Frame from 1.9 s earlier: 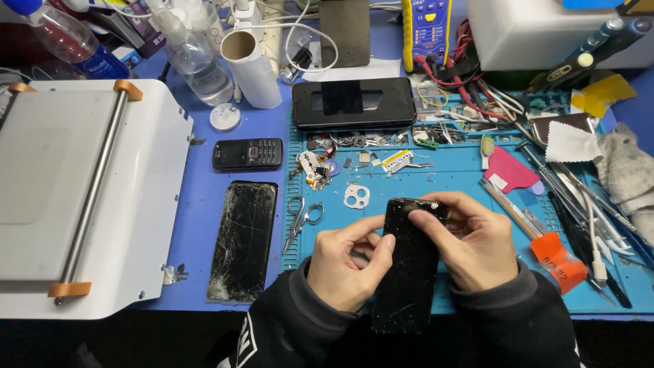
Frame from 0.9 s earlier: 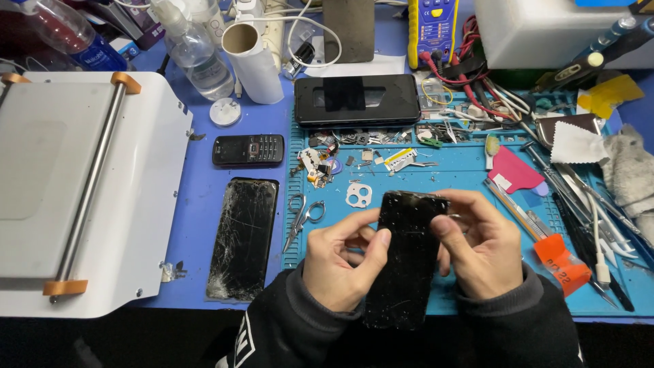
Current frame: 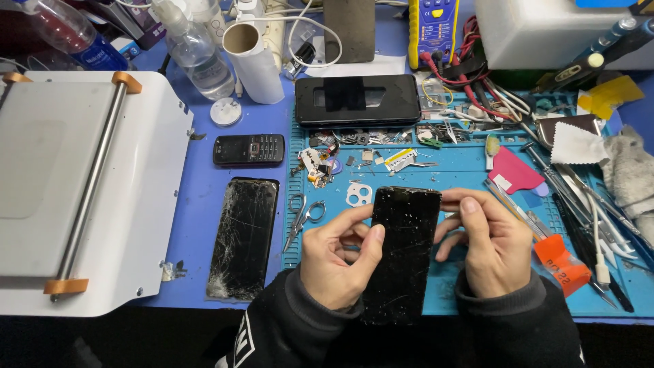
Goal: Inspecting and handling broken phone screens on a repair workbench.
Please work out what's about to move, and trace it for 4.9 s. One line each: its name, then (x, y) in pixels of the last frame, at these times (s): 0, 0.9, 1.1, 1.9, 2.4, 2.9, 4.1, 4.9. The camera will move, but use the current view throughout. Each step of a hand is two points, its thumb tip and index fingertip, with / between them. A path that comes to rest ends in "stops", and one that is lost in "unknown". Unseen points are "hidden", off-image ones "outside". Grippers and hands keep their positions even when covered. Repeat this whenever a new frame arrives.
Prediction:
left hand: (383, 234)/(384, 211) (387, 236)/(389, 213) (379, 230)/(378, 207) (396, 243)/(399, 221) (392, 240)/(394, 219) (376, 228)/(374, 207) (389, 235)/(389, 213) (377, 226)/(374, 206)
right hand: (459, 203)/(442, 200) (433, 210)/(427, 198) (456, 197)/(440, 182) (430, 218)/(431, 211) (435, 214)/(434, 212) (455, 201)/(441, 191) (409, 231)/(422, 198) (438, 205)/(426, 172)

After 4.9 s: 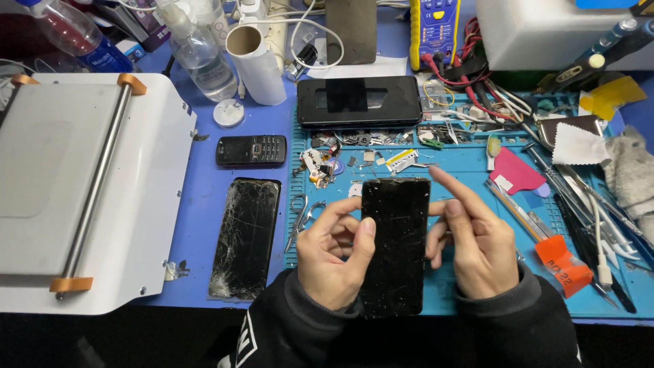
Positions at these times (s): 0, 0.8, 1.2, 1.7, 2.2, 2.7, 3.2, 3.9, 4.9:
cracked black phone screen panel: (394, 246) (398, 248) (398, 241) (393, 239) (404, 247) (407, 253) (394, 248) (410, 254) (432, 295)
left hand: (377, 228)/(374, 208) (379, 229)/(375, 207) (374, 225)/(369, 206) (369, 222)/(363, 204) (383, 231)/(378, 208) (387, 236)/(384, 213) (374, 225)/(369, 202) (372, 219)/(381, 204) (414, 223)/(428, 200)
right hand: (438, 207)/(425, 174) (425, 221)/(422, 195) (429, 219)/(423, 197) (445, 216)/(428, 211) (410, 232)/(419, 207) (431, 213)/(435, 204) (444, 209)/(432, 194) (449, 211)/(439, 219) (449, 231)/(447, 243)

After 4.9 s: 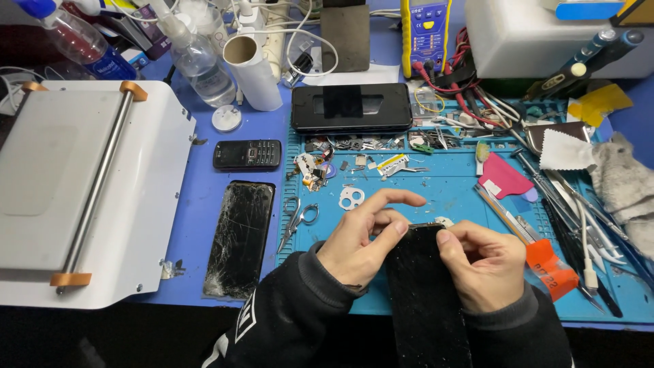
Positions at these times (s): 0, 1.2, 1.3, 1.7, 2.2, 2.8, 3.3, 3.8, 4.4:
cracked black phone screen panel: (425, 298) (427, 301) (428, 301) (427, 299) (430, 290) (427, 286) (429, 287) (435, 283) (434, 279)
left hand: (406, 226)/(421, 204) (417, 234)/(415, 234) (412, 233)/(416, 233) (406, 232)/(421, 227) (406, 220)/(415, 216) (409, 217)/(411, 212) (404, 224)/(420, 219) (404, 214)/(408, 207) (400, 213)/(417, 212)
right hand: (443, 235)/(441, 247) (448, 241)/(448, 254) (450, 240)/(448, 249) (454, 240)/(451, 250) (458, 234)/(455, 244) (462, 231)/(460, 246) (461, 232)/(458, 245) (475, 230)/(473, 251) (470, 228)/(470, 248)

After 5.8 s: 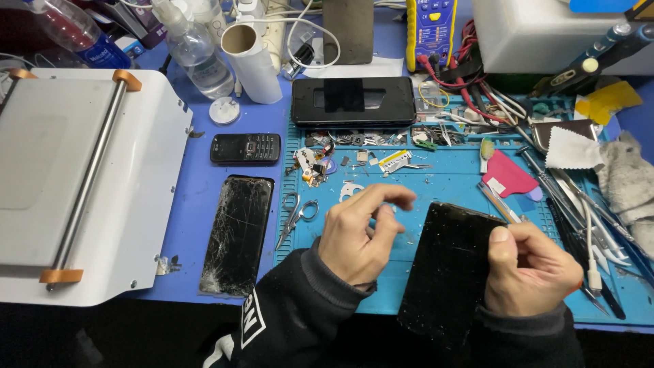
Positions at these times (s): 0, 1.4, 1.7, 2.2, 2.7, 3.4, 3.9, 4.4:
cracked black phone screen panel: (450, 276) (439, 280) (466, 282) (459, 283) (445, 283) (441, 273) (436, 283) (439, 283)
left hand: (398, 211)/(409, 204) (406, 211)/(408, 211) (411, 221)/(408, 221) (401, 229)/(422, 210) (418, 224)/(417, 226) (431, 239)/(423, 228) (434, 239)/(426, 224) (436, 236)/(438, 217)
right hand: (495, 230)/(492, 246) (482, 236)/(482, 250) (516, 236)/(508, 260) (509, 237)/(501, 256) (490, 237)/(487, 255) (488, 232)/(486, 251) (476, 235)/(476, 249) (479, 234)/(477, 246)

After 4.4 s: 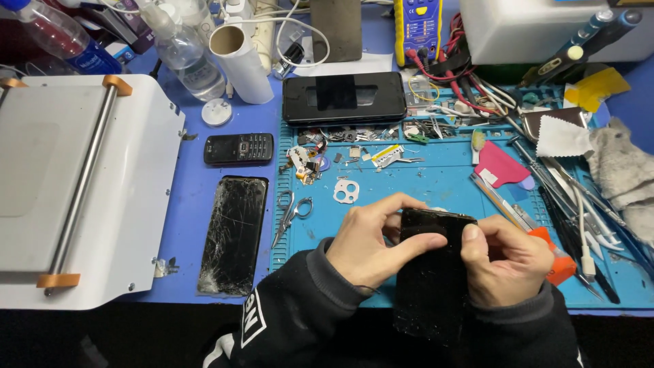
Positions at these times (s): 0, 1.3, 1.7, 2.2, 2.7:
cracked black phone screen panel: (433, 276) (441, 247) (433, 246) (412, 243) (441, 251)
left hand: (427, 230)/(429, 210) (417, 221)/(421, 225) (409, 220)/(409, 227) (392, 219)/(393, 227) (396, 221)/(397, 188)
right hand: (471, 225)/(470, 238) (487, 200)/(471, 210) (467, 201)/(461, 188) (473, 197)/(461, 177) (469, 212)/(474, 189)

